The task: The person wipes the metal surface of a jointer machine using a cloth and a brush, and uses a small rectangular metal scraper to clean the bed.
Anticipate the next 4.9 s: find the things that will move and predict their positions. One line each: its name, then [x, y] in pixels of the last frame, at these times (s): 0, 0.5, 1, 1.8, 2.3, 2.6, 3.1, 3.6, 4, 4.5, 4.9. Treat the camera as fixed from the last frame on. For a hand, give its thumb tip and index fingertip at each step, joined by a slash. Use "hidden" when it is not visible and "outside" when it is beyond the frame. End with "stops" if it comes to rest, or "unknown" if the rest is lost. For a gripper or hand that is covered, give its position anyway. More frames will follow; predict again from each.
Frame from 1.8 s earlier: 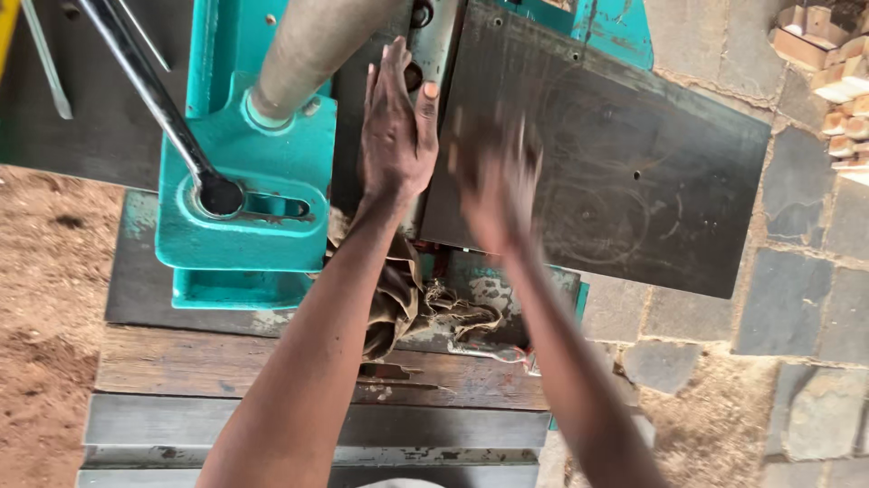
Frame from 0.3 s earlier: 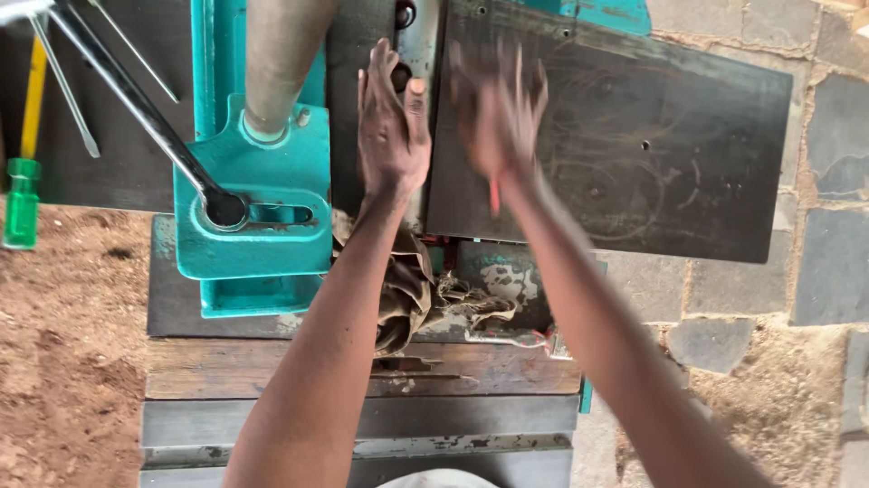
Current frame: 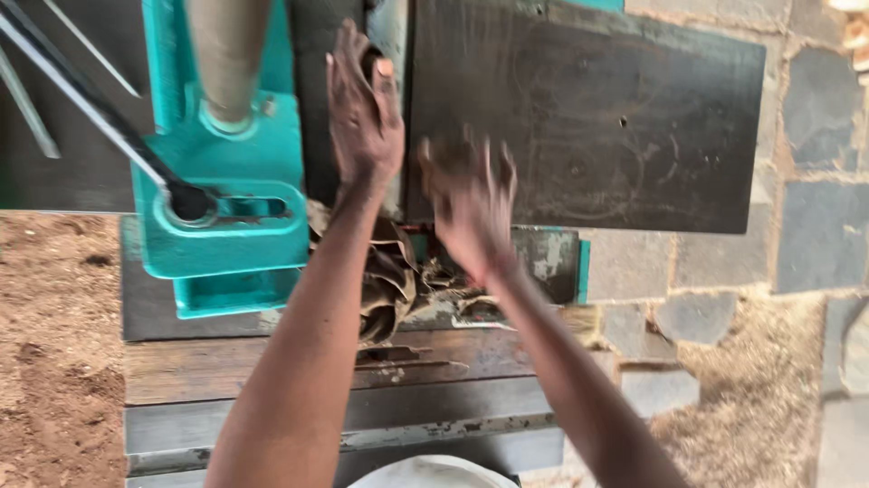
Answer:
rectangular brown-grey scraper block: [455, 183] [541, 190] [504, 171] [554, 209] [675, 176] [538, 218] [620, 111] [624, 107] [562, 207] [554, 216] [615, 106]
left hand: [388, 70]/[347, 25] [430, 88]/[385, 46] [518, 193]/[529, 154] [552, 231]/[586, 208] [683, 190]/[713, 166] [541, 244]/[557, 209] [641, 127]/[634, 99] [652, 122]/[658, 81] [590, 223]/[592, 174] [579, 236]/[578, 185] [648, 128]/[640, 94]
right hand: [437, 184]/[433, 155] [534, 160]/[540, 145] [604, 304]/[607, 287] [631, 312]/[613, 289] [623, 308]/[627, 291] [719, 175]/[732, 159] [707, 199]/[706, 186] [696, 194]/[692, 182] [692, 191]/[697, 179] [686, 189]/[692, 178] [687, 183]/[692, 170]

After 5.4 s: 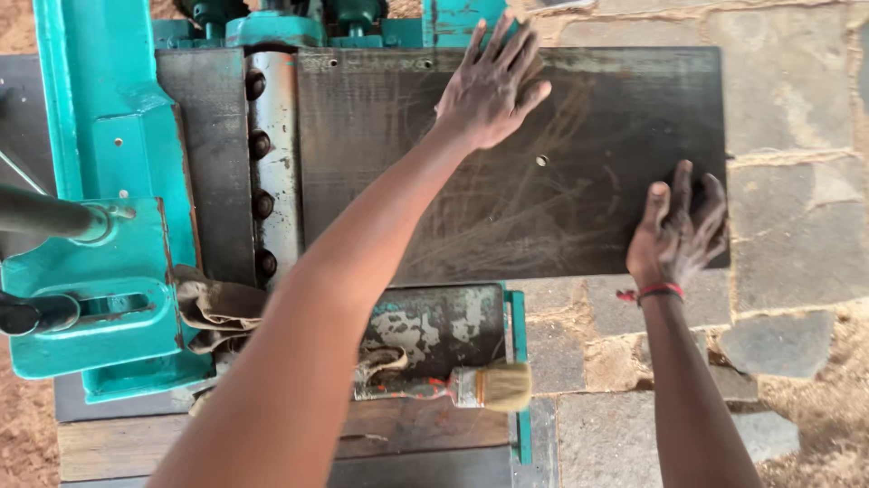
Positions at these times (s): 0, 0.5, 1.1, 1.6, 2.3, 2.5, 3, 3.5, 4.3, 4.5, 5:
rectangular brown-grey scraper block: [505, 79] [438, 105] [430, 95] [414, 95] [486, 120] [435, 204] [481, 209] [412, 227] [409, 52] [454, 184] [496, 155]
left hand: [553, 83]/[540, 23] [478, 102]/[456, 46] [477, 88]/[457, 30] [454, 88]/[426, 32] [525, 137]/[512, 81] [453, 200]/[440, 150] [507, 200]/[516, 162] [433, 219]/[428, 173] [438, 54]/[430, 6] [479, 185]/[479, 139] [511, 155]/[526, 105]
right hand: [662, 186]/[686, 163] [659, 190]/[681, 171] [645, 185]/[668, 164] [651, 180]/[675, 162] [639, 167]/[664, 145] [642, 169]/[662, 148] [651, 170]/[674, 148] [654, 173]/[677, 152] [650, 176]/[676, 155] [647, 170]/[669, 148] [652, 165]/[673, 142]

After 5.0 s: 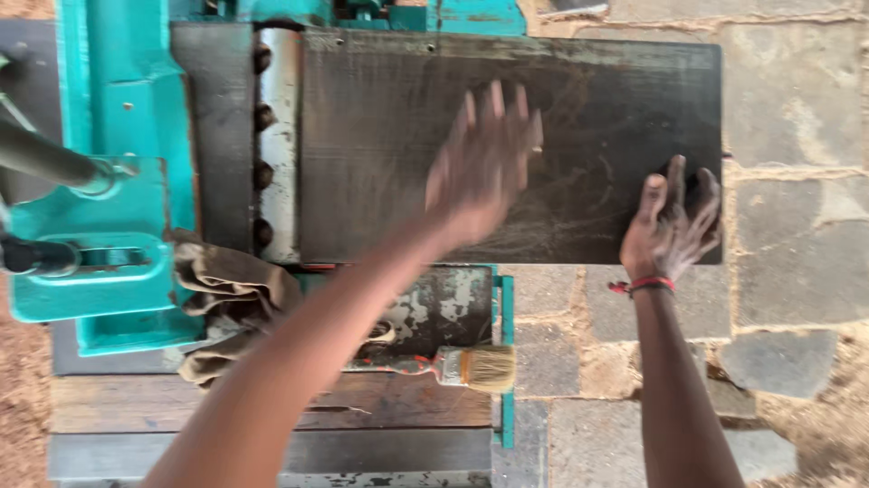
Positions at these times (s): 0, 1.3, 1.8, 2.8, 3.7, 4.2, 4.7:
rectangular brown-grey scraper block: [500, 156] [451, 176] [467, 258] [541, 94] [422, 235] [454, 142] [463, 72]
left hand: [515, 157]/[533, 108] [477, 173]/[484, 128] [501, 249]/[512, 202] [562, 91]/[574, 48] [455, 229]/[455, 180] [481, 142]/[480, 95] [493, 67]/[494, 19]
right hand: [655, 176]/[678, 156] [664, 184]/[697, 164] [663, 187]/[688, 165] [666, 177]/[688, 156] [658, 181]/[682, 162] [654, 181]/[678, 162] [664, 179]/[693, 160]

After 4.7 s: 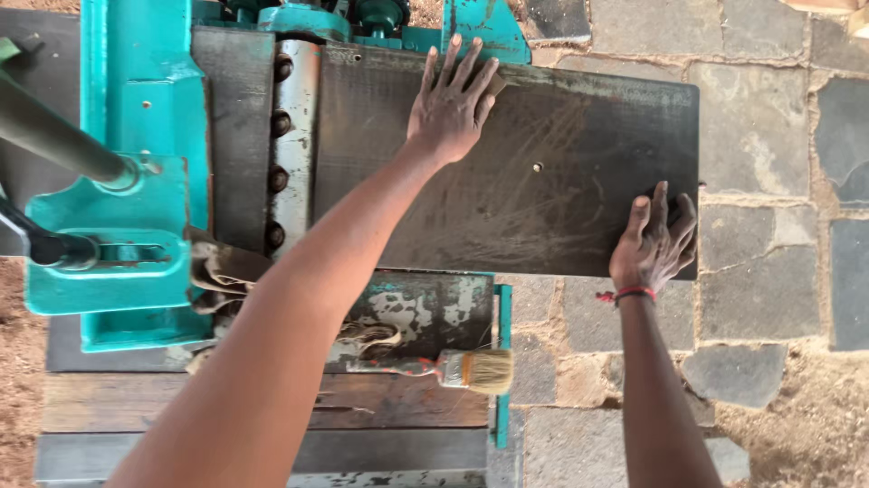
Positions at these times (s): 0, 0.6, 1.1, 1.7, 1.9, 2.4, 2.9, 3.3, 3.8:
rectangular brown-grey scraper block: [468, 98] [456, 114] [445, 195] [463, 204] [465, 203] [462, 116] [512, 161] [428, 142] [442, 206]
left hand: [493, 95]/[494, 54] [483, 114]/[485, 75] [469, 192]/[463, 150] [449, 153]/[423, 105] [377, 146]/[350, 102] [360, 154]/[332, 109] [359, 154]/[330, 107] stops
right hand: [639, 198]/[660, 183] [631, 207]/[654, 192] [629, 210]/[654, 194] [501, 161]/[535, 123] [437, 152]/[489, 117] [454, 84]/[503, 48] [501, 127]/[537, 86] [411, 142]/[430, 106] [435, 209]/[415, 170]

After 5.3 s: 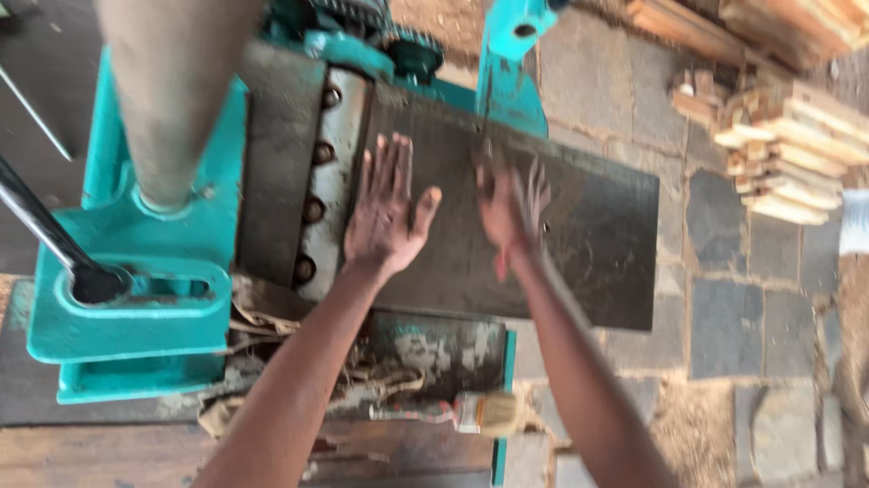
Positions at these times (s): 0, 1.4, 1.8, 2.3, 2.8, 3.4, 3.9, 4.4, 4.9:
rectangular brown-grey scraper block: [500, 187] [461, 136] [447, 219] [487, 260] [527, 295] [468, 210] [495, 201] [580, 237] [573, 244]
left hand: [438, 190]/[402, 138] [430, 194]/[392, 141] [414, 186]/[376, 141] [411, 188]/[370, 136] [422, 194]/[381, 130] [426, 203]/[383, 147] [430, 196]/[383, 138] [440, 201]/[394, 145] [425, 198]/[379, 139]
right hand: [485, 177]/[482, 148] [452, 143]/[450, 107] [424, 210]/[432, 167] [475, 266]/[465, 239] [511, 295]/[511, 261] [530, 183]/[536, 158] [493, 208]/[497, 177] [617, 238]/[577, 222] [606, 242]/[570, 230]

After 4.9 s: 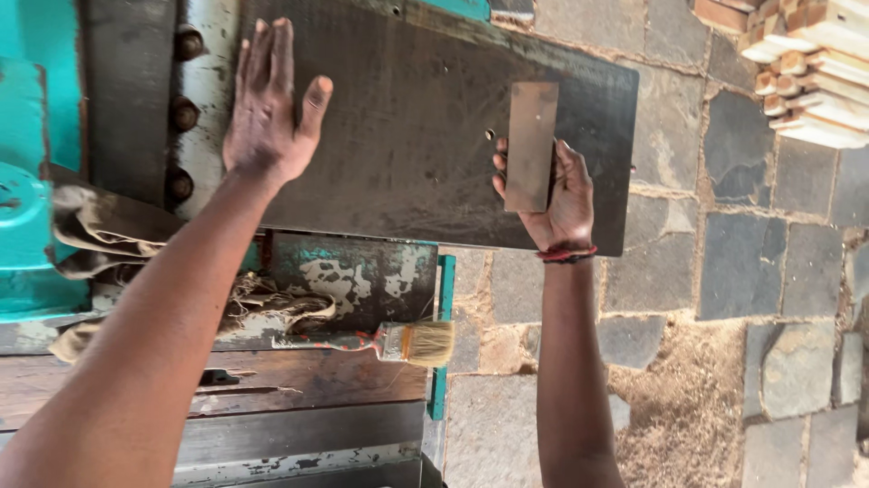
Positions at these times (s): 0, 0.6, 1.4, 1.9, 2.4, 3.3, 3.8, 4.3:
rectangular brown-grey scraper block: [530, 146] [507, 180] [438, 143] [377, 95] [533, 129] [409, 116] [395, 119] [426, 78]
left hand: [329, 85]/[280, 17] [346, 96]/[300, 32] [350, 77]/[312, 22] [355, 78]/[315, 21] [352, 74]/[306, 20] [332, 59]/outside [315, 57]/[278, 1] [307, 55]/[275, 1]
right hand: [565, 139]/[522, 128] [489, 191]/[505, 159] [435, 145]/[432, 127] [383, 126]/[381, 90] [546, 115]/[538, 95] [392, 146]/[428, 106] [376, 125]/[401, 124] [416, 91]/[418, 40]

